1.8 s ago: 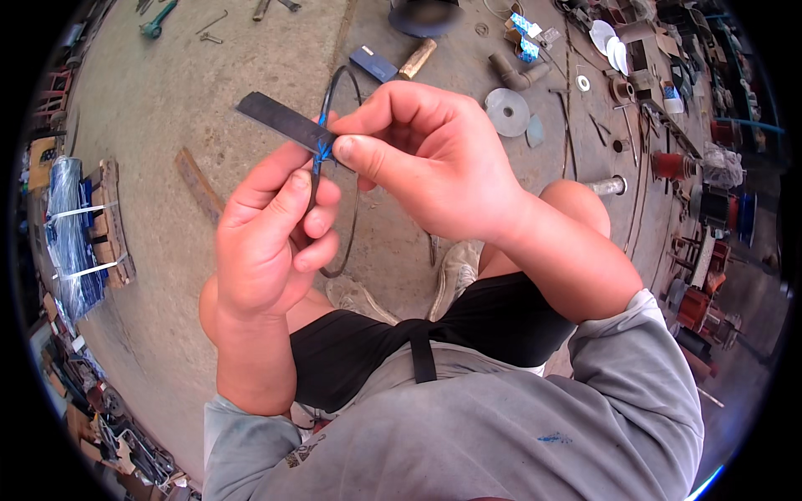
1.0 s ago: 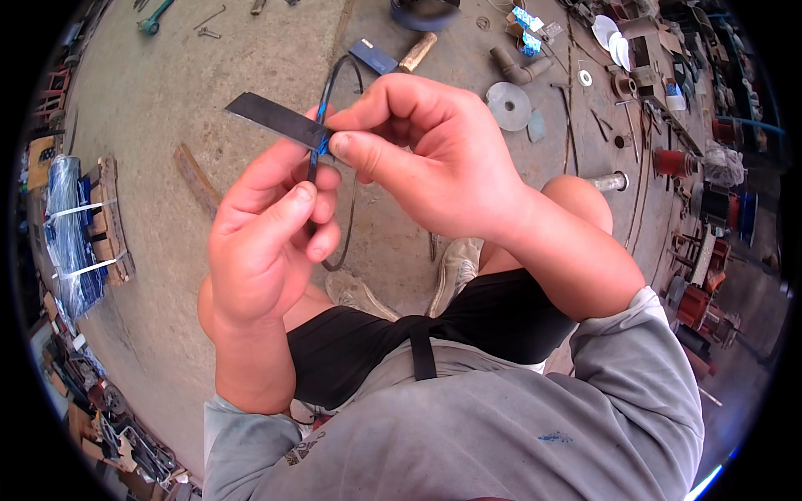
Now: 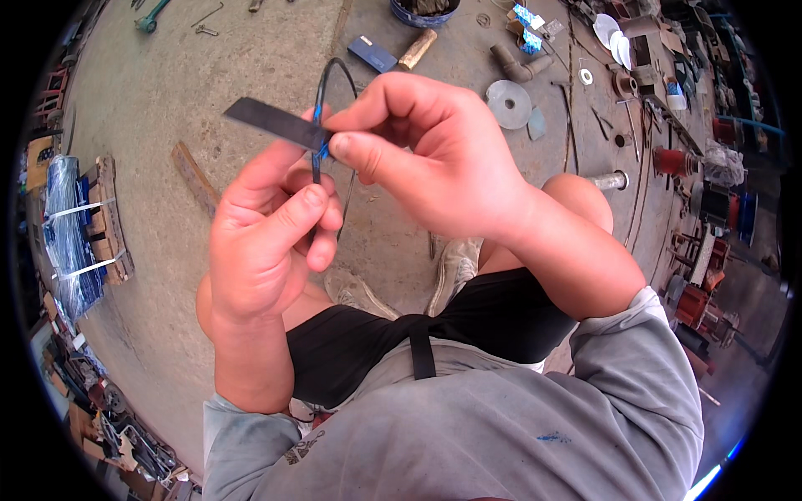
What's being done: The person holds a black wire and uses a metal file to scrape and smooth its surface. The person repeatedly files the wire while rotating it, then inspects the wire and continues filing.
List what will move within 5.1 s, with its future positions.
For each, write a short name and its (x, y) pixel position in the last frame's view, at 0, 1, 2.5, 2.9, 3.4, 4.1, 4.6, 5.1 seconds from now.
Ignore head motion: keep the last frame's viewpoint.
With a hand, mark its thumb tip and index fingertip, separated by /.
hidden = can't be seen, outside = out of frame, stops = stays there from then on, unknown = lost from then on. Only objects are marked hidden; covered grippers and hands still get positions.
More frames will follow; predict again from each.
flat dark metal blade: (277, 123) (283, 112) (288, 111) (282, 149) (286, 116) (282, 130) (275, 136) (281, 157)
right hand: (342, 148)/(343, 145) (344, 132)/(346, 133) (347, 131)/(349, 132) (341, 154)/(341, 152) (345, 131)/(344, 131) (340, 145)/(342, 143) (337, 153)/(341, 149) (342, 156)/(342, 153)

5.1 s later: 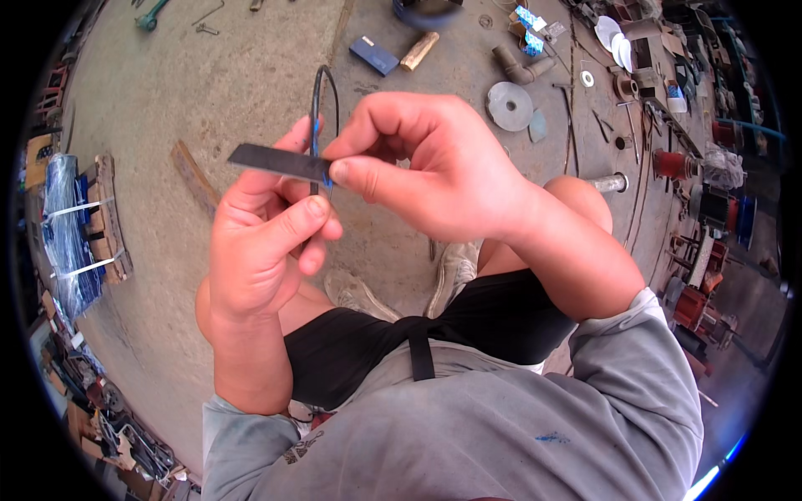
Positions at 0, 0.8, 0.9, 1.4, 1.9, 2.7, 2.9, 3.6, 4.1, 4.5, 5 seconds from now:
black wire loop with blue marks: (315, 188) (322, 148) (313, 143) (311, 92) (317, 109) (341, 121) (346, 116) (322, 111) (316, 119) (321, 122) (325, 120)
flat dark metal blade: (283, 164) (372, 34) (378, 28) outside (372, 2) (361, 22) (344, 33) (322, 40) (319, 58) (322, 54) (330, 48)
left hand: (314, 200)/(304, 124) (247, 149)/(266, 142) (242, 145)/(263, 144) (242, 141)/(270, 135) (296, 142)/(291, 109) (309, 136)/(344, 108) (326, 146)/(347, 108) (301, 127)/(321, 105) (286, 132)/(320, 109) (291, 135)/(328, 109) (296, 133)/(328, 110)
right hand: (346, 163)/(346, 159) (391, 65)/(369, 78) (395, 59)/(371, 71) (452, 3)/(419, 5) (402, 26)/(370, 34) (401, 50)/(385, 56) (398, 60)/(387, 71) (362, 71)/(353, 76) (358, 85)/(353, 75) (356, 87)/(351, 73) (365, 82)/(359, 70)

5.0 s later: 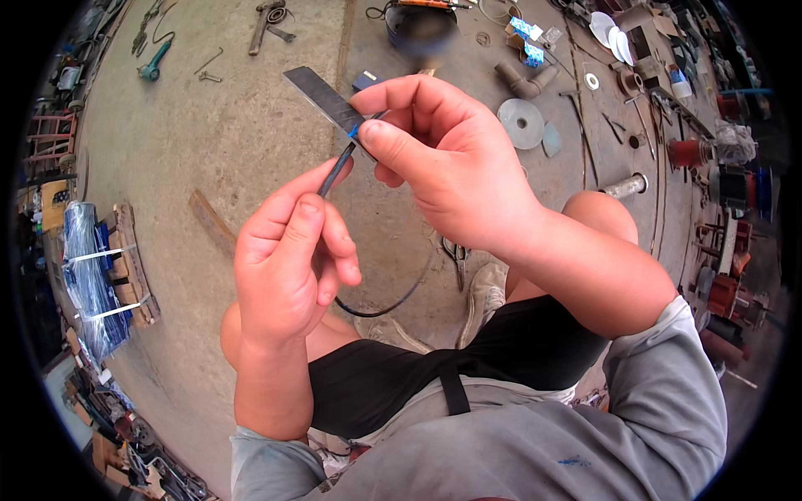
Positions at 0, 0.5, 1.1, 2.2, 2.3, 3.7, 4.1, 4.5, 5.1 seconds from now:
black wire loop with blue marks: (331, 178) (329, 179) (324, 190) (327, 190) (328, 194) (328, 203) (334, 219) (332, 193) (294, 176)
flat dark metal blade: (325, 101) (322, 110) (301, 143) (308, 133) (306, 141) (290, 156) (289, 153) (330, 95) (287, 37)
left hand: (303, 194)/(334, 164) (301, 192)/(335, 163) (299, 199)/(327, 166) (304, 204)/(334, 173) (303, 206)/(332, 174) (304, 214)/(330, 181) (312, 225)/(339, 171) (302, 211)/(329, 170) (253, 177)/(295, 167)
right hand: (366, 134)/(359, 120) (363, 141)/(359, 126) (350, 163)/(345, 143) (352, 162)/(343, 140) (354, 166)/(344, 148) (345, 192)/(339, 166) (347, 186)/(337, 161) (374, 128)/(363, 112) (331, 49)/(313, 53)

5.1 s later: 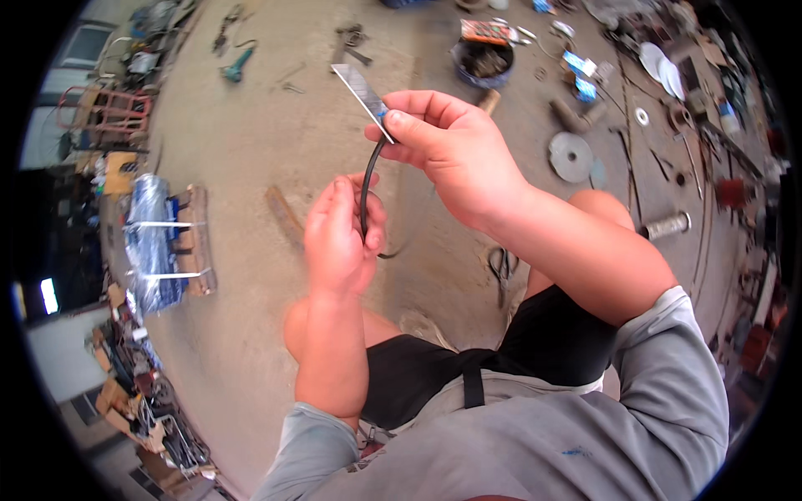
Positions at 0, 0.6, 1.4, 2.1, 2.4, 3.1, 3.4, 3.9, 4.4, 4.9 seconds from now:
black wire loop with blue marks: (366, 185) (345, 231) (444, 265) (457, 268) (462, 270) (461, 266) (459, 272) (425, 274) (415, 287) (419, 285)
flat dark metal blade: (365, 98) (346, 112) (429, 235) (441, 235) (444, 240) (444, 236) (438, 247) (397, 240) (383, 267) (386, 261)
left hand: (337, 183)/(366, 180) (341, 289)/(339, 281) (437, 277)/(444, 273) (452, 284)/(451, 268) (458, 283)/(456, 267) (457, 280)/(457, 266) (457, 282)/(456, 267) (423, 292)/(428, 273) (408, 297)/(413, 275) (415, 297)/(417, 277)
right hand: (392, 111)/(381, 108) (391, 125)/(371, 114) (461, 247)/(455, 236) (473, 249)/(468, 239) (478, 255)/(473, 244) (479, 248)/(474, 238) (474, 258)/(469, 248) (435, 247)/(428, 235) (421, 273)/(415, 261) (424, 270)/(417, 259)

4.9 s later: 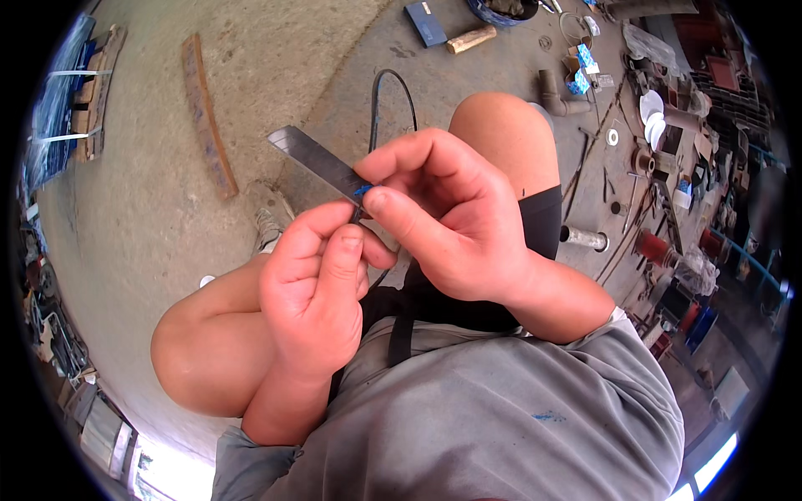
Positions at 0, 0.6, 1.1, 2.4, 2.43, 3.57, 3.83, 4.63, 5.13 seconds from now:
black wire loop with blue marks: (356, 215) (361, 193) (351, 116) (337, 180) (336, 181) (332, 198) (331, 203) (332, 210) (333, 214)
flat dark metal blade: (318, 163) (368, 75) outside (320, 106) (319, 109) (306, 132) (301, 144) stops
left hand: (345, 234)/(355, 202) (333, 228)/(365, 210) (302, 184)/(325, 196) (307, 194)/(340, 170) (307, 195)/(340, 171) (303, 209)/(336, 186) (302, 214)/(331, 190) (306, 220)/(335, 190) (312, 241)/(335, 183)
right hand: (377, 199)/(370, 176) (417, 90)/(396, 85) outside (373, 148)/(366, 126) (373, 148)/(366, 126) (368, 178)/(362, 157) (366, 186)/(360, 164) (368, 180)/(365, 159) (368, 187)/(364, 161)

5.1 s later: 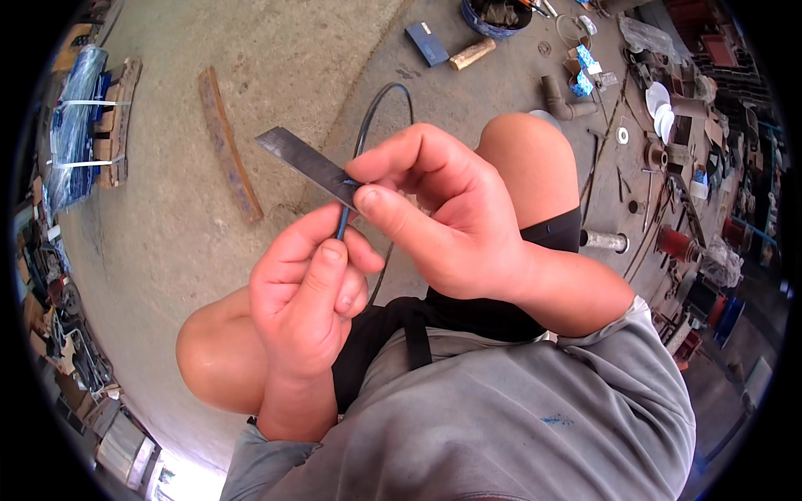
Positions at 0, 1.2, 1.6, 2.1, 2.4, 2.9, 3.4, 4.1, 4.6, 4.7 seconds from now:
black wire loop with blue marks: (342, 223) (353, 233) (349, 239) (349, 241) (342, 248) (345, 186) (398, 134) (255, 152) (129, 157) (116, 147)
flat dark metal blade: (309, 164) (303, 177) (299, 186) (300, 183) (293, 201) (407, 40) outside outside (328, 133) (324, 143)
left hand: (324, 246)/(342, 197) (330, 247)/(349, 201) (329, 249)/(347, 205) (341, 248)/(372, 224) (342, 247)/(371, 226) (315, 228)/(350, 205) (291, 196)/(310, 227) (107, 226)/(122, 203) unknown
right hand: (367, 197)/(364, 176) (365, 203)/(361, 186) (360, 210)/(357, 194) (364, 212)/(354, 195) (358, 224)/(350, 209) (447, 65)/(424, 60) (550, 11)/(528, 1) outside (364, 152)/(352, 155) (362, 159)/(345, 163)

